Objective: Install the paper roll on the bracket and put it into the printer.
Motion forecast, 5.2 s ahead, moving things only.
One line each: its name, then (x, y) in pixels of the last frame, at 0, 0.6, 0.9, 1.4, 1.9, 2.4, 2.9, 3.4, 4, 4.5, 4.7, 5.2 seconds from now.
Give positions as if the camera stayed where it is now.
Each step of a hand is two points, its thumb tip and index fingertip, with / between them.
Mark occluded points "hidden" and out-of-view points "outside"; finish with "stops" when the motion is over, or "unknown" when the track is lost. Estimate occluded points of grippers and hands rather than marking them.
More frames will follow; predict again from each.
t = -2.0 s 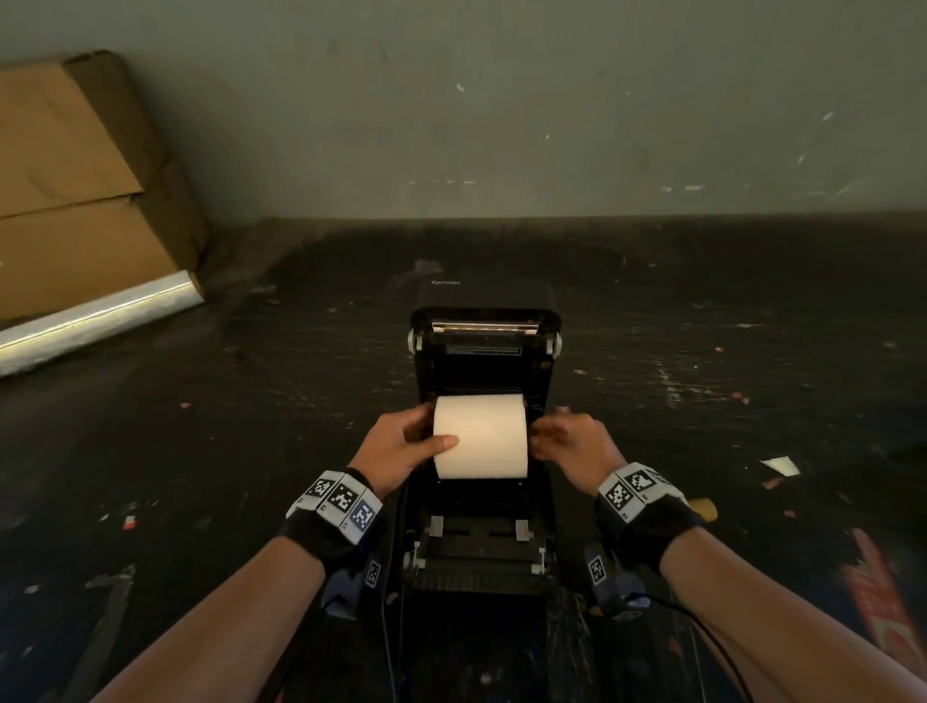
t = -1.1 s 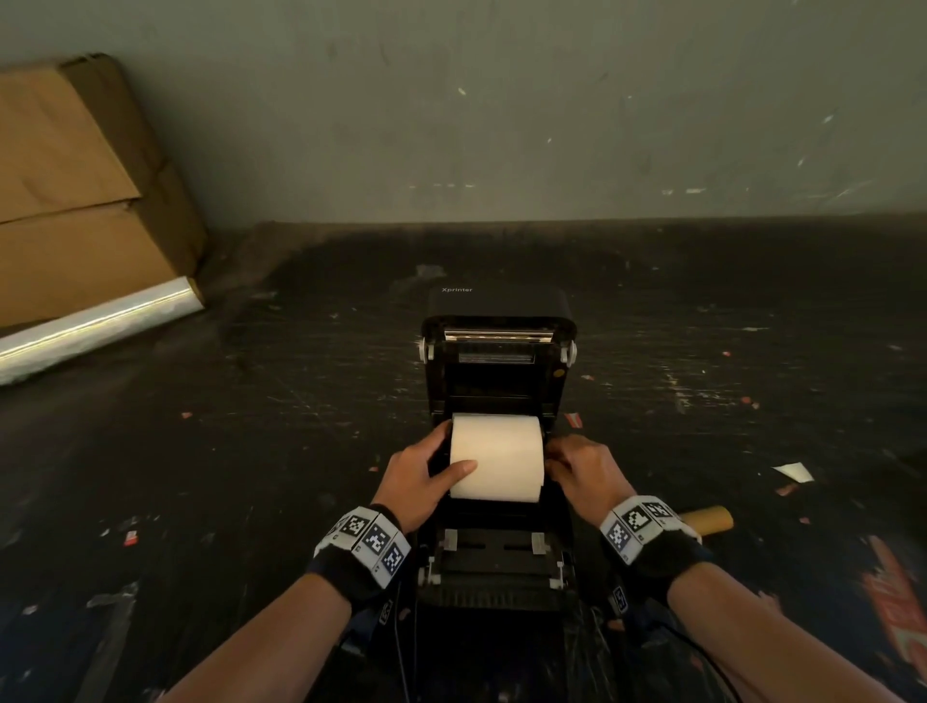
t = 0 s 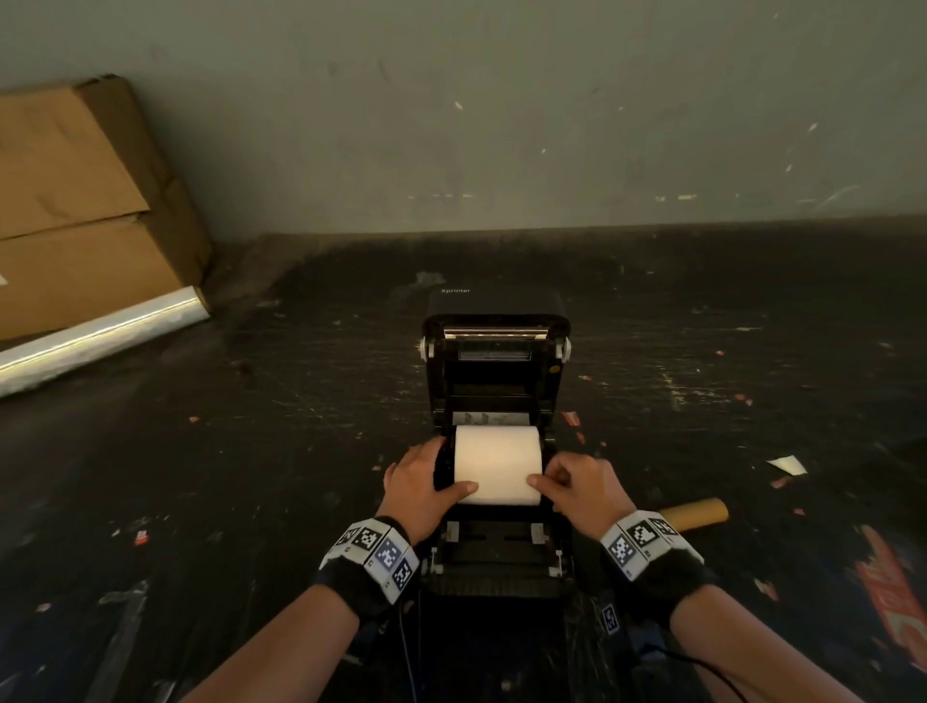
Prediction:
left hand: (472, 479)/(448, 435) (473, 477)/(456, 476) (473, 478)/(455, 472) (467, 498)/(456, 477) (465, 503)/(455, 479) (464, 507)/(452, 485) (464, 513)/(452, 483) (463, 510)/(452, 480) (461, 514)/(452, 481) (461, 516)/(453, 483) (462, 516)/(453, 481) (459, 511)/(449, 477)
right hand: (531, 476)/(544, 481) (535, 480)/(542, 484) (535, 482)/(543, 489) (532, 498)/(536, 501) (532, 503)/(537, 510) (531, 507)/(536, 518) (529, 507)/(534, 515) (527, 507)/(532, 518) (528, 507)/(530, 514) (526, 509)/(530, 521) (529, 508)/(534, 522) (528, 507)/(541, 523)

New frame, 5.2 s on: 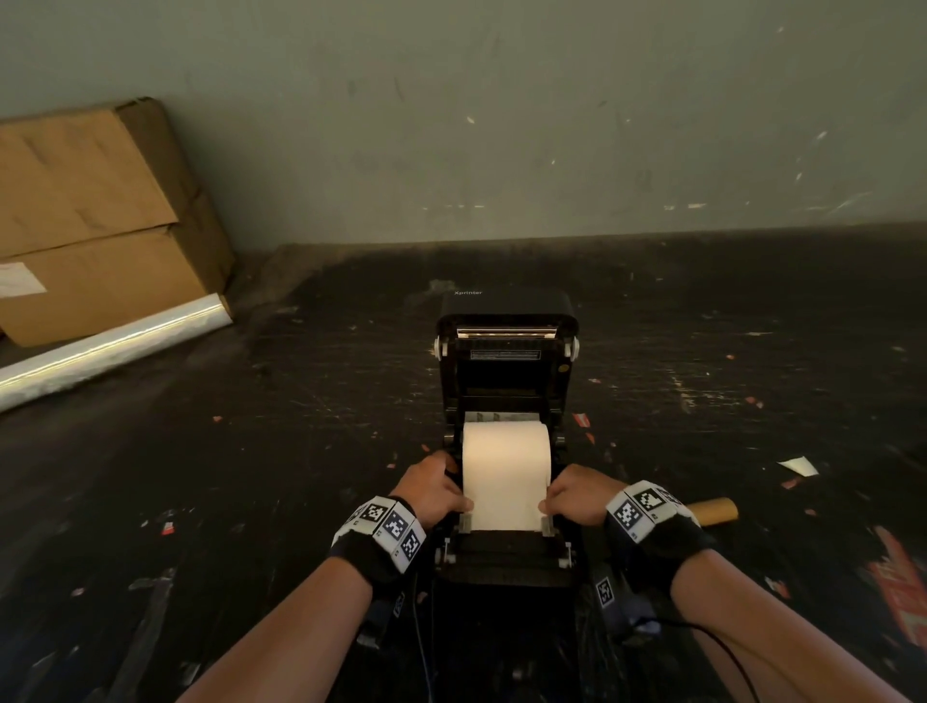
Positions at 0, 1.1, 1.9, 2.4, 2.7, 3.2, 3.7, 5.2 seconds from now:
left hand: (472, 505)/(462, 473) (474, 507)/(463, 476) (475, 506)/(465, 473) (474, 511)/(464, 478) (475, 510)/(464, 490) (474, 511)/(460, 478) (474, 513)/(461, 474) (500, 525)/(499, 516)
right hand: (539, 502)/(552, 518) (541, 513)/(552, 519) (540, 509)/(550, 516) (537, 510)/(549, 520) (538, 516)/(554, 514) (538, 514)/(549, 514) (511, 525)/(518, 523) (510, 521)/(518, 517)

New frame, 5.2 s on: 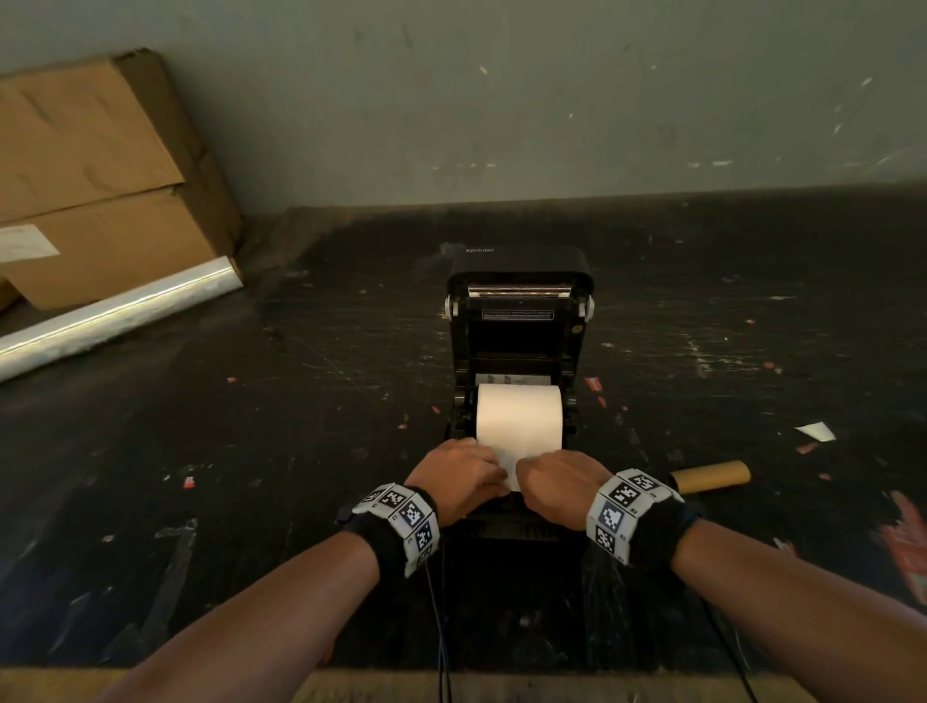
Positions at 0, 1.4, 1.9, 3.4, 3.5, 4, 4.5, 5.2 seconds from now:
white paper roll: (519, 425) (519, 426) (518, 428) (523, 437) (522, 439) (525, 447) (529, 465) (532, 461)
left hand: (510, 483)/(509, 475) (497, 486)/(487, 482) (497, 493)/(486, 492) (489, 516)/(491, 516) (488, 521)/(489, 519) (488, 560)/(490, 560) (492, 595)/(494, 594) (501, 573)/(486, 555)
right hand: (520, 480)/(528, 476) (539, 487)/(542, 482) (534, 499)/(540, 490) (556, 530)/(553, 531) (557, 532)/(552, 534) (561, 565)/(556, 564) (572, 593)/(567, 596) (565, 576)/(564, 566)

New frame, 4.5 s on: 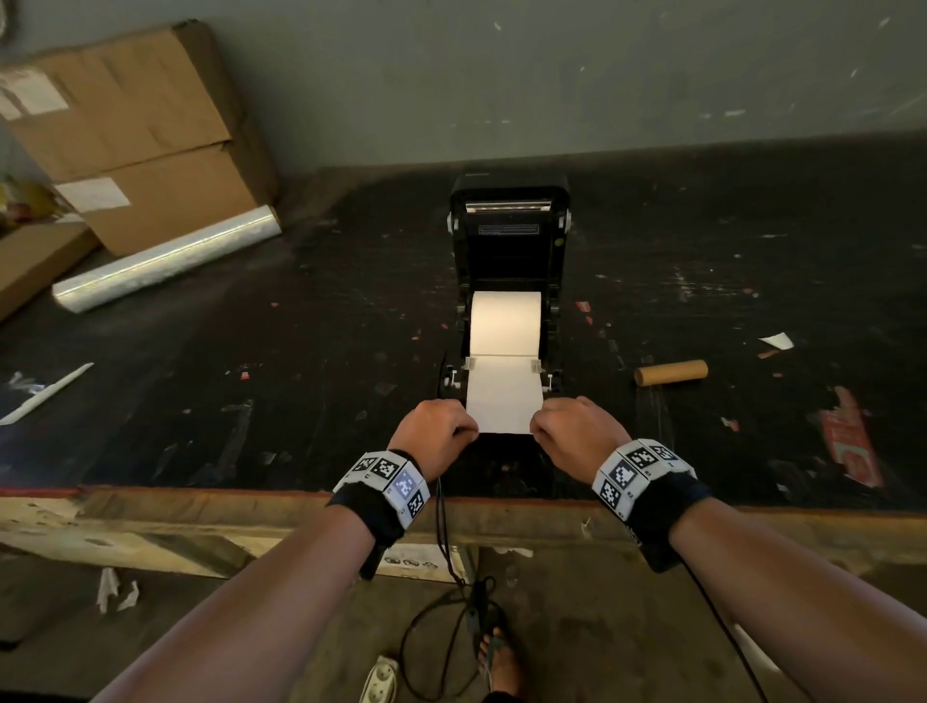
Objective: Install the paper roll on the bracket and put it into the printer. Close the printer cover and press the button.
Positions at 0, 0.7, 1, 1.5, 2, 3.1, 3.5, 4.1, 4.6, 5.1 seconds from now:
white paper roll: (505, 332) (508, 321) (497, 391) stops
black printer cover: (508, 223) (508, 223) (508, 223) (512, 224) (513, 227) (504, 317) stops
left hand: (475, 430)/(478, 433) (480, 408)/(471, 403) (467, 230)/(451, 208) (476, 163)/(463, 164) (474, 180)/(468, 188) (478, 343)/(438, 310) (478, 345)/(448, 317) (477, 344)/(443, 318) (482, 342)/(447, 324) (477, 342)/(446, 326)
right hand: (535, 426)/(533, 434) (530, 413)/(532, 412) (562, 250)/(562, 234) (557, 173)/(568, 165) (558, 184)/(563, 176) (536, 363)/(569, 314) (526, 361)/(563, 318) stops

